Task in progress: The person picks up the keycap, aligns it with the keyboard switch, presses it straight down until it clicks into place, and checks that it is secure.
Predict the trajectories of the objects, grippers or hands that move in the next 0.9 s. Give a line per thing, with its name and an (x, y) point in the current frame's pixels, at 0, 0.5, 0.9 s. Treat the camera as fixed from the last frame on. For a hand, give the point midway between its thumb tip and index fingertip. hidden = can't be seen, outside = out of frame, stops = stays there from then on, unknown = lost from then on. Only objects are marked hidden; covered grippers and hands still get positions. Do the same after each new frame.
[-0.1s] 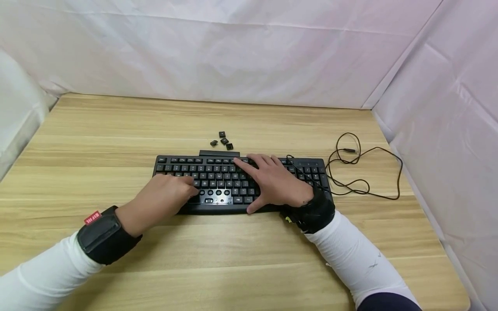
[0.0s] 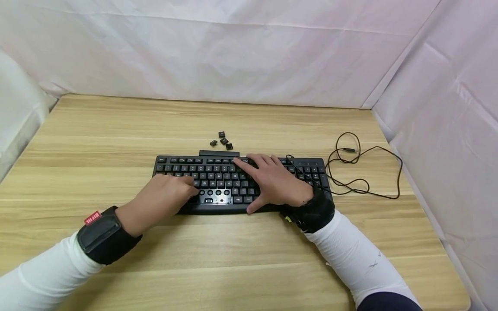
left hand: (188, 196) (196, 172) (210, 140)

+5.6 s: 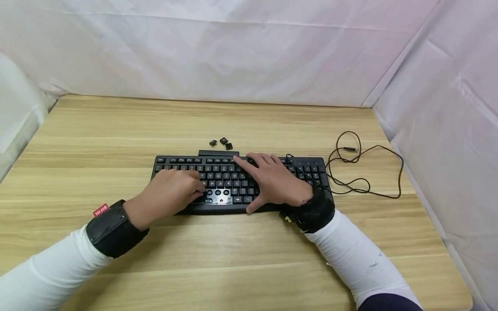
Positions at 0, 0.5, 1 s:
left hand: (200, 196) (199, 196) (200, 154)

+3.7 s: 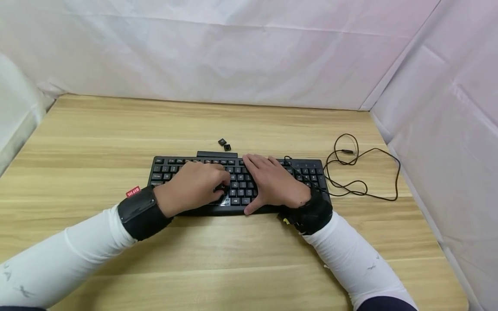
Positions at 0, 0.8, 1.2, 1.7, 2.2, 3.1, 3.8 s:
left hand: (224, 191) (225, 196) (224, 196) (224, 195) (224, 195) (222, 197) (217, 145)

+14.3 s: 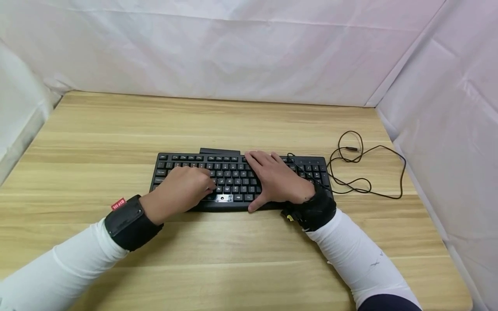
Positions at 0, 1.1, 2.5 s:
left hand: (211, 193) (207, 193) (217, 148)

